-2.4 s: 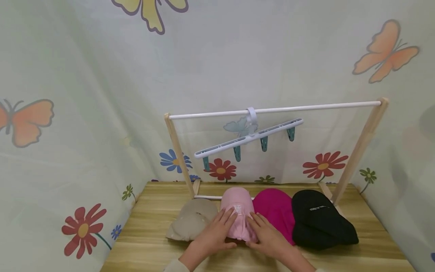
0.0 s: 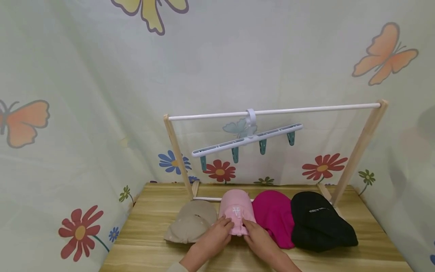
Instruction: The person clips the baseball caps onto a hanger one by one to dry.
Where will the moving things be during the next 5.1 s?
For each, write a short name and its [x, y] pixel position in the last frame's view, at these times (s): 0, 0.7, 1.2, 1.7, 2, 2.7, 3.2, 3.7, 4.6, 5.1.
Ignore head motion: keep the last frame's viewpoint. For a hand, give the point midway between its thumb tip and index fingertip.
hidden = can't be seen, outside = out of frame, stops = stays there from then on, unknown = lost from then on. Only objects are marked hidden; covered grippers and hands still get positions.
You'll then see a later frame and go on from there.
left hand: [235, 225] [235, 224] [235, 222] [235, 219] [235, 218] [236, 217] [237, 215] [239, 212] [232, 205] [231, 202]
right hand: [246, 223] [245, 224] [243, 223] [242, 220] [242, 218] [242, 215] [242, 213] [242, 210] [243, 203] [243, 201]

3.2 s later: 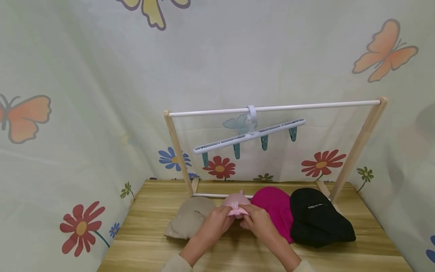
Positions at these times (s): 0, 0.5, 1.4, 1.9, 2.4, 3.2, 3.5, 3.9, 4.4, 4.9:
light pink baseball cap: [237, 207] [236, 208] [234, 216] [234, 214] [234, 212] [237, 212] [238, 210] [241, 209] [241, 201] [241, 199]
left hand: [237, 212] [238, 208] [232, 202] [231, 199] [230, 197] [234, 195] [235, 193] [238, 191] [238, 185] [240, 182]
right hand: [241, 209] [241, 207] [242, 199] [243, 198] [242, 198] [244, 197] [245, 195] [247, 193] [246, 187] [248, 186]

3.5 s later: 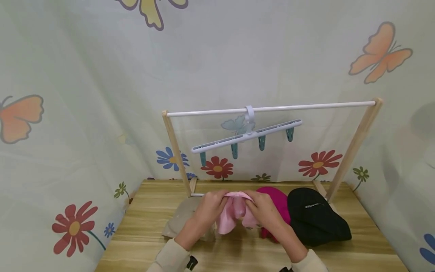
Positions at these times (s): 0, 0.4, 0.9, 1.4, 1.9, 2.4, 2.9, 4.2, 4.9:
light pink baseball cap: [236, 210] [238, 208] [238, 201] [239, 199] [240, 194] [241, 192] [242, 191] [242, 186] [241, 184]
left hand: [233, 193] [235, 191] [236, 185] [238, 182] [237, 178] [240, 177] [240, 175] [240, 171] [240, 168]
right hand: [243, 195] [245, 193] [243, 186] [246, 185] [244, 183] [246, 180] [247, 177] [246, 171] [245, 168]

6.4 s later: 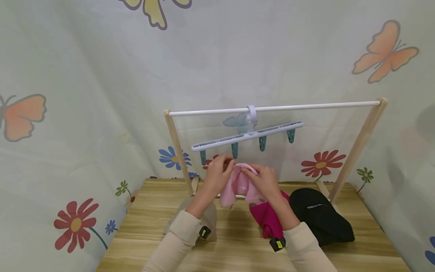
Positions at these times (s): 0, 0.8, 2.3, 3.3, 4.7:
light pink baseball cap: [240, 184] [239, 185] [236, 184] [234, 180] [231, 179]
left hand: [236, 159] [237, 145] stops
right hand: [245, 168] [245, 170] [244, 168] [243, 162] [239, 161]

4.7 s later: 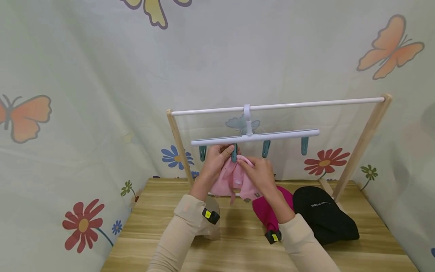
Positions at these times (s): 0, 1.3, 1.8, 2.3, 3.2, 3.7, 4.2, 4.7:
light pink baseball cap: [235, 178] [237, 179] [235, 179] [237, 180] [237, 177] [238, 175] [240, 173] [240, 170]
left hand: [238, 145] [240, 147] [239, 148] [238, 150] [233, 158] [228, 163] [222, 170] [220, 183]
right hand: [242, 160] [244, 162] [244, 163] [245, 165] [251, 170] [255, 175] [263, 182] [266, 187]

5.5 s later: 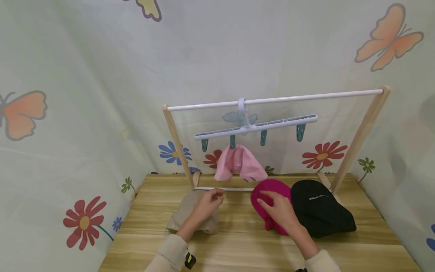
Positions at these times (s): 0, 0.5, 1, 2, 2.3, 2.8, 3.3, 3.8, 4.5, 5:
left hand: [228, 193] [233, 199] [236, 203] [246, 211] [250, 214] [260, 218] [274, 226] [280, 227] [281, 225] [275, 225]
right hand: [261, 194] [260, 200] [262, 206] [268, 214] [272, 216] [279, 219] [287, 221] [288, 224] [282, 223] [282, 224]

